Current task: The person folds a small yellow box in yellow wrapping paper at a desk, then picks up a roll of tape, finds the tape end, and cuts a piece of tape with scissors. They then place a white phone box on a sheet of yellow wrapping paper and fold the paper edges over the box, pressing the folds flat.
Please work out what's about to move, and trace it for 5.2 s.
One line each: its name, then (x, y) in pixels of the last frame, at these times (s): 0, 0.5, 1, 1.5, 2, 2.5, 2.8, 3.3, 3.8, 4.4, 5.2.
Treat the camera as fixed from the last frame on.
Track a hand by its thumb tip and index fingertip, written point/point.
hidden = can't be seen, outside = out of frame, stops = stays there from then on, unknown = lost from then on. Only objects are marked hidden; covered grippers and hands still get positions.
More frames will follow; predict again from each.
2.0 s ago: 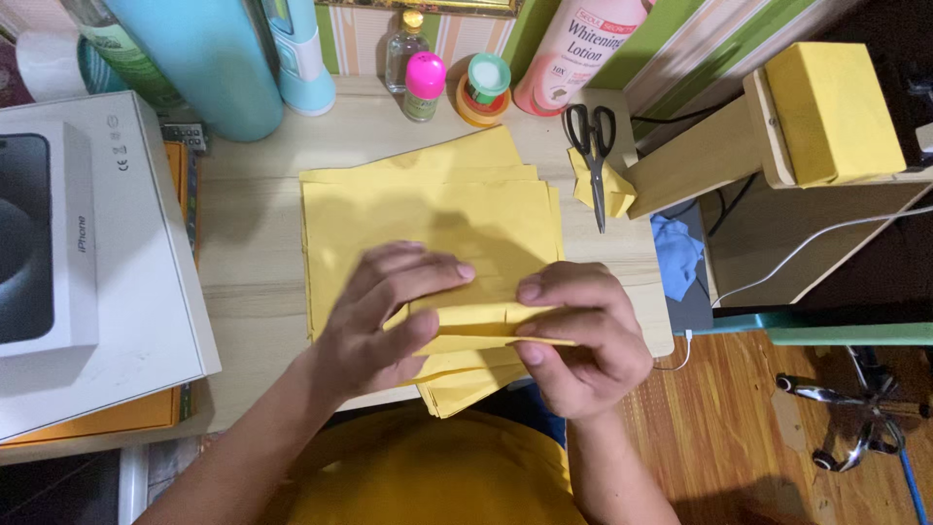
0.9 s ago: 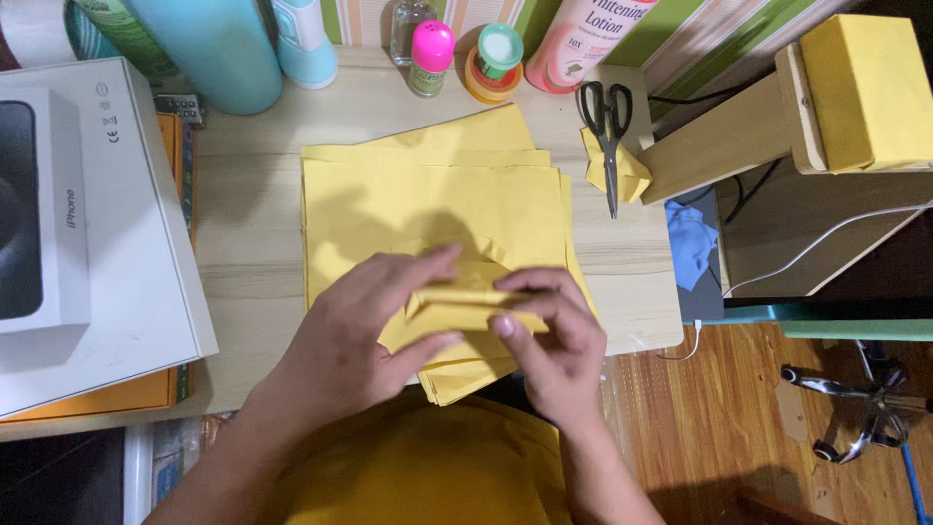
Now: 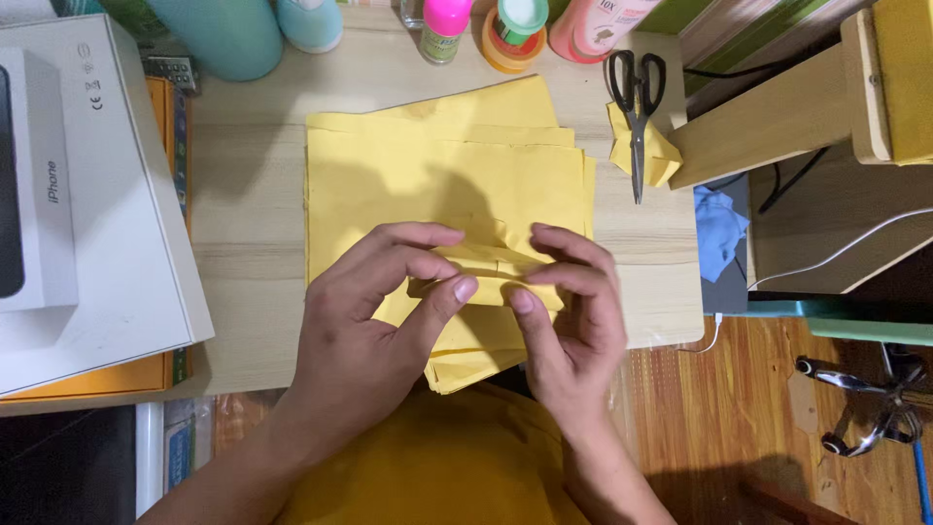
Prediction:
small box wrapped in yellow paper: (485, 277) (488, 282) (490, 276) (492, 269) (489, 268) (502, 279) (486, 276) (488, 276) (491, 272) (494, 276) (492, 258)
left hand: (469, 288)/(450, 280) (467, 287)/(456, 275) (468, 284)/(454, 282) (474, 272)/(455, 259) (484, 280)/(451, 263) (512, 298)/(496, 277) (444, 281)/(429, 280) (478, 278)/(447, 259) (475, 271)/(449, 271) (460, 258)/(448, 250) (472, 228)/(475, 226)
right hand: (516, 293)/(533, 275) (521, 316)/(540, 308) (516, 295)/(526, 284) (521, 280)/(530, 274) (528, 271)/(536, 274) (528, 282)/(541, 282) (530, 277)/(539, 280) (530, 274)/(537, 277) (527, 268)/(537, 274) (543, 263)/(571, 235) (511, 246)/(500, 230)

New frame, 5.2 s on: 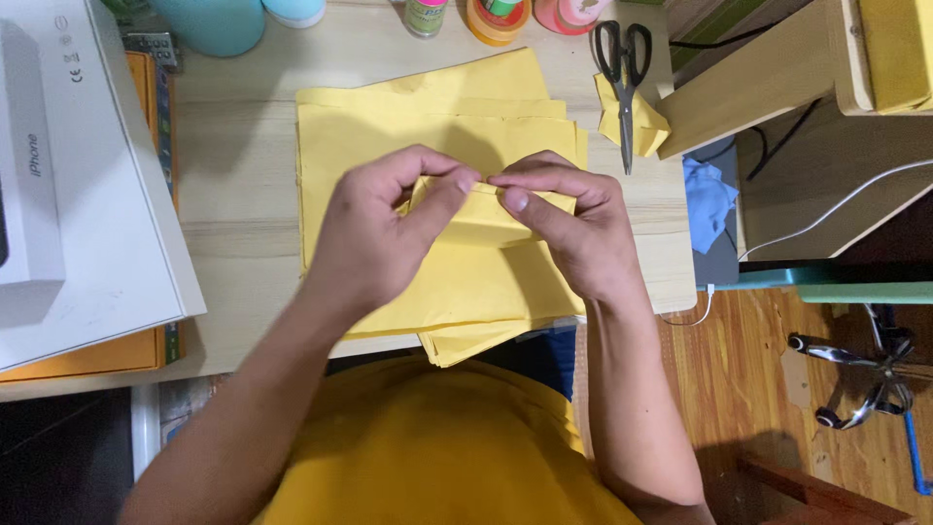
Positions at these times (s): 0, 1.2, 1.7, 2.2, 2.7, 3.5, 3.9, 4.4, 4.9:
small box wrapped in yellow paper: (488, 213) (476, 215) (476, 201) (481, 213) (481, 213) (472, 215) (488, 198) (498, 189) (491, 210)
stack of yellow wrapping paper sheets: (442, 209) (442, 207) (436, 191) (442, 202) stops
left hand: (468, 178)/(471, 180) (429, 327)/(446, 322) (429, 310)/(444, 300) (452, 358)/(477, 340) (453, 367)/(467, 349) (479, 431)/(509, 412) (444, 218)/(493, 202) (479, 171)/(495, 161) (513, 143)/(516, 124)
right hand: (507, 202)/(496, 188) (515, 182)/(501, 172) (516, 163)/(502, 161) (524, 169)/(510, 165) (517, 171)/(506, 166) (503, 194)/(490, 188) (506, 175)/(493, 174) (510, 170)/(519, 158) (510, 184)/(512, 169)

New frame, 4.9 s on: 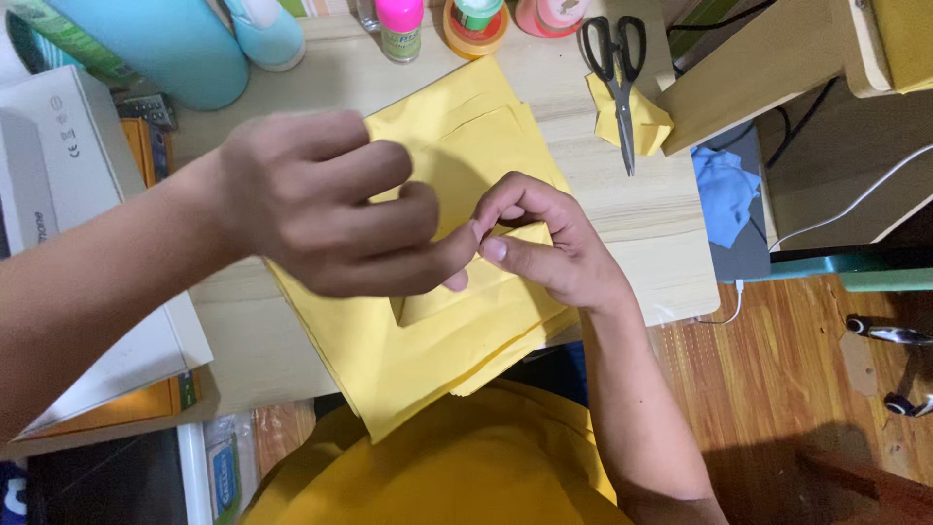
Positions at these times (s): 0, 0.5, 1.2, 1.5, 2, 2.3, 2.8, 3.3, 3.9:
small box wrapped in yellow paper: (469, 277) (470, 272) (469, 278) (472, 278) (477, 271) (479, 271) (470, 285) (463, 296) (466, 279)
piece of clear tape: hidden (438, 224) (479, 285) (461, 254) (453, 234) (449, 223) (428, 202) (432, 179) (461, 253)
left hand: (462, 240)/(460, 224) (441, 187)/(425, 173) (475, 265)/(415, 196) (443, 249)/(383, 185) (436, 213)/(346, 156) (428, 199)/(332, 150) (399, 127)/(381, 136) (423, 170)/(422, 162) (463, 276)/(437, 267)
right hand: (486, 249)/(487, 233) (489, 250)/(488, 225) (490, 252)/(488, 229) (489, 250)/(491, 229) (499, 249)/(487, 224) (500, 246)/(471, 235) (495, 263)/(454, 231) (482, 267)/(458, 253) (492, 244)/(500, 246)

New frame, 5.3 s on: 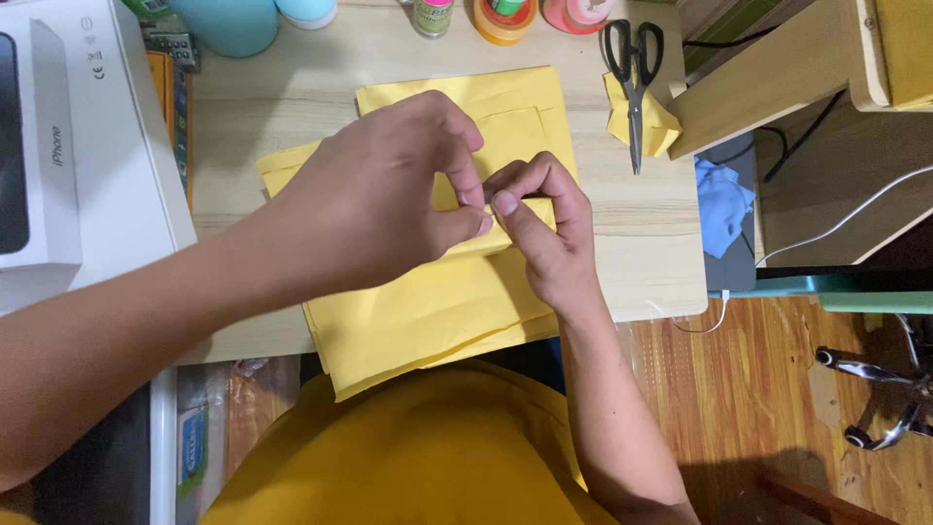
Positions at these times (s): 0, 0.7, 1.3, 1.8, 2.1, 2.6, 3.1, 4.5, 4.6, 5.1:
small box wrapped in yellow paper: (481, 233) (463, 240) (464, 244) (470, 247) (468, 240) (476, 226) (421, 208) (487, 267) (490, 268) (552, 248)
piece of clear tape: (488, 213) (473, 228) (476, 236) hidden hidden hidden hidden hidden hidden hidden
left hand: (482, 223)/(459, 192) (479, 195)/(445, 135) (469, 215)/(465, 209) (474, 217)/(464, 201) (465, 207)/(470, 210) (345, 170)/(376, 179) (382, 208)/(411, 160) (399, 347)/(423, 168) (458, 319)/(491, 211) (542, 294)/(528, 248)
right hand: (502, 199)/(512, 204) (466, 261)/(503, 219) (466, 264)/(501, 218) (470, 276)/(482, 192) (469, 270)/(472, 198) (487, 223)/(509, 171) (473, 311)/(483, 274) (480, 273)/(495, 239) (484, 283)/(506, 243) (476, 245)/(504, 213)

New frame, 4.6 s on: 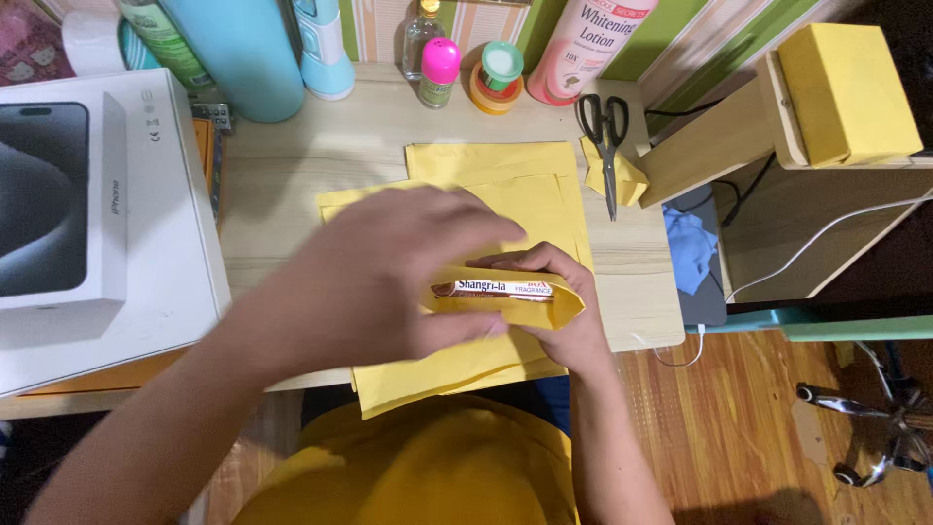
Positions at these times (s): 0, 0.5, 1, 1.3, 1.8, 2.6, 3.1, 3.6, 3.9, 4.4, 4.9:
small box wrapped in yellow paper: (499, 296) (549, 278) (485, 296) (495, 291) (512, 283) (488, 312) (481, 309) (483, 300) (477, 286) (478, 283) (481, 280)
left hand: (484, 330)/(505, 246) (547, 310)/(532, 275) (532, 297)/(489, 263) (569, 346)/(559, 323) (421, 302)/(437, 296) (398, 302)/(425, 252) (428, 318)/(446, 254) (474, 318)/(468, 246) (440, 339)/(400, 280) (443, 320)/(434, 306) (447, 311)/(448, 297)
right hand: (494, 309)/(511, 275) (484, 279)/(506, 251) (475, 315)/(494, 277) (477, 321)/(500, 277) (479, 308)/(508, 263) (511, 328)/(559, 299) (527, 340)/(523, 301) (518, 336)/(502, 296) (510, 322)/(501, 286) (521, 319)/(535, 303) (524, 304)/(529, 292)

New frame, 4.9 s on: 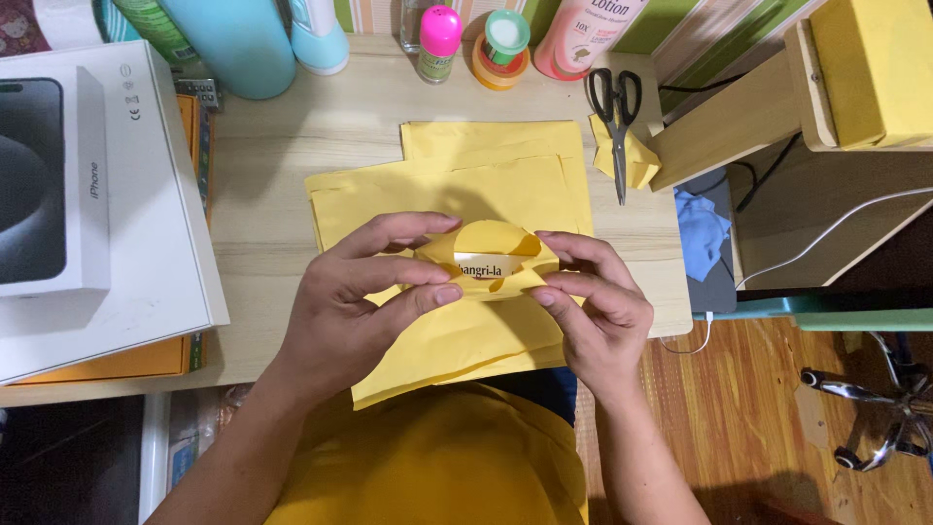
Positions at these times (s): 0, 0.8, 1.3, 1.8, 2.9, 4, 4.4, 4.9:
small box wrapped in yellow paper: (487, 264) (489, 262) (492, 261) (491, 272) (514, 262) (498, 256) (491, 253) (487, 265)
left hand: (450, 296)/(452, 282) (461, 274)/(442, 262) (465, 269)/(445, 256) (466, 267)/(467, 253) (552, 288)/(565, 237) (484, 251)/(478, 238) (472, 246)/(471, 230) (451, 250)/(468, 230)
right hand: (532, 291)/(537, 278) (525, 287)/(530, 273) (524, 279)/(557, 229) (525, 277)/(507, 259) (507, 284)/(500, 263) (511, 257)/(497, 236) (530, 258)/(522, 249) (526, 262)/(533, 224)

